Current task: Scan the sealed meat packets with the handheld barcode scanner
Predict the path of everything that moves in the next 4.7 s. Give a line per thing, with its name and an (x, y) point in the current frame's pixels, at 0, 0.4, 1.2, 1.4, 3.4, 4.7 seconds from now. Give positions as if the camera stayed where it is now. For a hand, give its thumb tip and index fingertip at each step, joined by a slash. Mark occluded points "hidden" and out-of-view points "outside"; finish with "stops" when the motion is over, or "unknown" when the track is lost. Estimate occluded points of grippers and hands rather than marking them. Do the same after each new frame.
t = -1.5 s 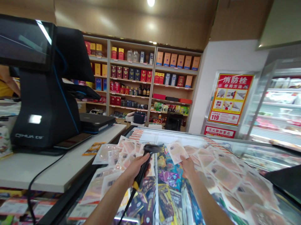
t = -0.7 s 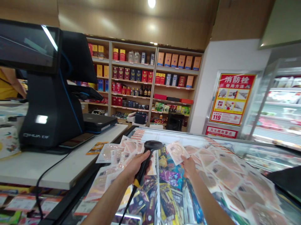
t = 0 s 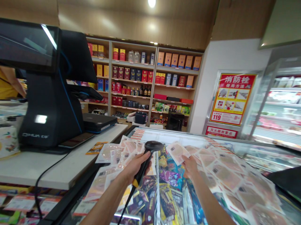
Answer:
black and yellow handheld barcode scanner: (147, 157) (146, 156) (148, 156) (150, 157) (107, 152) (147, 158)
sealed meat packet: (178, 153) (181, 149) (181, 149) (181, 149) (149, 149) hidden
left hand: (150, 152)/(151, 159) (147, 149)/(150, 155) (149, 148)/(154, 154) (151, 148)/(156, 154) (113, 145)/(112, 152) (151, 152)/(150, 159)
right hand: (182, 156)/(184, 151) (182, 156)/(186, 153) (181, 155)/(185, 155) (181, 156)/(185, 154) (152, 151)/(154, 142) (177, 165)/(177, 160)

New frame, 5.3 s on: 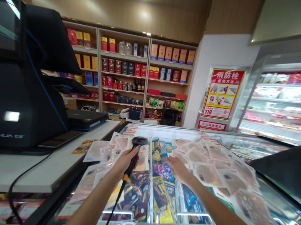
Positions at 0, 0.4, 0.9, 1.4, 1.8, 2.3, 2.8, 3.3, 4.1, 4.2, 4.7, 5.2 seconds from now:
black and yellow handheld barcode scanner: (135, 153) (132, 153) (132, 153) (131, 153) (138, 154) (129, 150) (99, 153) (102, 156) (126, 155) (126, 154) (125, 156) (133, 155)
sealed meat packet: hidden hidden (164, 154) (166, 149) (167, 144) (163, 144) (136, 148) (135, 151) (138, 152) (138, 152) (138, 152) hidden
left hand: (139, 147)/(140, 154) (137, 146)/(137, 154) (137, 147)/(136, 154) (135, 145)/(136, 152) (142, 146)/(143, 154) (133, 143)/(134, 150) (105, 145)/(105, 152) (108, 148)/(108, 156) (131, 147)/(130, 155) (132, 147)/(131, 155) (131, 148)/(130, 156) (138, 147)/(138, 155)

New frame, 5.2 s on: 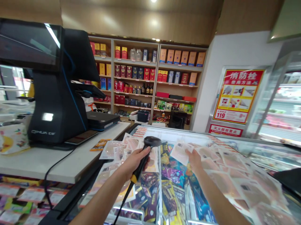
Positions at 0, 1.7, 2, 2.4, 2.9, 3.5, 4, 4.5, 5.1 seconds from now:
black and yellow handheld barcode scanner: (146, 154) (138, 154) (148, 155) (162, 153) (157, 151) (159, 153) (161, 155) (144, 145) (142, 143)
sealed meat packet: hidden hidden hidden hidden hidden (191, 145) (190, 144) (177, 146) (152, 148)
left hand: (150, 147)/(150, 155) (143, 147)/(141, 156) (153, 148)/(151, 157) (166, 146)/(165, 154) (160, 144)/(161, 152) (162, 147)/(164, 151) (165, 150)/(165, 156) (149, 140)/(147, 147) (147, 138)/(146, 144)

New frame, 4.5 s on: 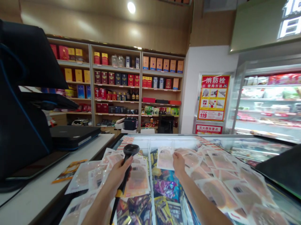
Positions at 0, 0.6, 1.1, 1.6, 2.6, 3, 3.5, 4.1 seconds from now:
black and yellow handheld barcode scanner: (127, 164) (124, 163) (128, 162) (139, 168) (145, 174) (146, 174) (129, 170) (111, 182)
sealed meat packet: (166, 159) (136, 167) (139, 160) (128, 159) (128, 159) (128, 159) hidden hidden
sealed meat packet: hidden (180, 154) (180, 154) (180, 154) (177, 153) (177, 154) (161, 163) (133, 177)
left hand: (133, 157)/(132, 166) (130, 154)/(130, 162) (134, 156)/(133, 164) (144, 160)/(143, 169) (149, 164)/(149, 175) (150, 165)/(149, 176) (136, 161)/(134, 170) (119, 171)/(118, 180)
right hand: (174, 154)/(172, 153) (137, 170)/(147, 159) (144, 159)/(151, 151) (180, 158)/(181, 156) (181, 152)/(181, 153) (181, 153)/(180, 152) (167, 159)/(168, 152) (144, 169)/(148, 159)

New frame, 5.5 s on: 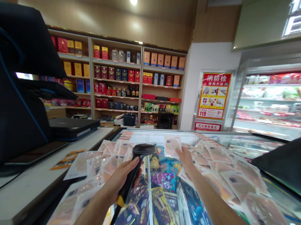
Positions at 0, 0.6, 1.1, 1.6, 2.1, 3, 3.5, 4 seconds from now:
black and yellow handheld barcode scanner: (136, 166) (138, 167) (138, 167) (113, 165) (87, 174) (143, 175) (158, 180) (144, 178)
sealed meat packet: (173, 147) (173, 147) (171, 149) (158, 157) (124, 171) (137, 172) (137, 172) hidden
sealed meat packet: (218, 186) (218, 186) (218, 186) (218, 186) (218, 186) (214, 190) (216, 188) (188, 158)
left hand: (139, 157)/(142, 164) (140, 159)/(144, 164) (140, 159)/(146, 164) (121, 156)/(120, 165) (96, 164)/(95, 174) (151, 167)/(147, 179) (165, 173)/(162, 186) (151, 167)/(150, 180)
right hand: (177, 149)/(176, 148) (178, 151)/(177, 149) (177, 152)/(175, 149) (166, 155)/(164, 153) (140, 162)/(143, 157) (205, 179)/(198, 167) (208, 185)/(203, 173) (190, 149)/(189, 149)

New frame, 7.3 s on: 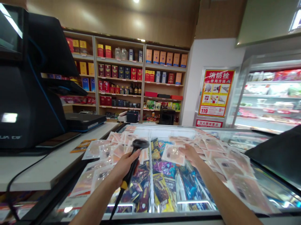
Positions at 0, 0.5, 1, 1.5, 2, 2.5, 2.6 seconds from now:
black and yellow handheld barcode scanner: (135, 157) (138, 155) (141, 153) (141, 154) (130, 151) (91, 155) (84, 157)
sealed meat packet: (177, 149) (170, 143) (169, 142) (169, 142) (167, 143) (138, 143) (135, 144)
left hand: (141, 150)/(139, 159) (142, 146)/(144, 155) (145, 144)/(147, 153) (144, 145)/(147, 154) (135, 143)/(135, 151) (98, 145)/(99, 153) (92, 146)/(93, 153)

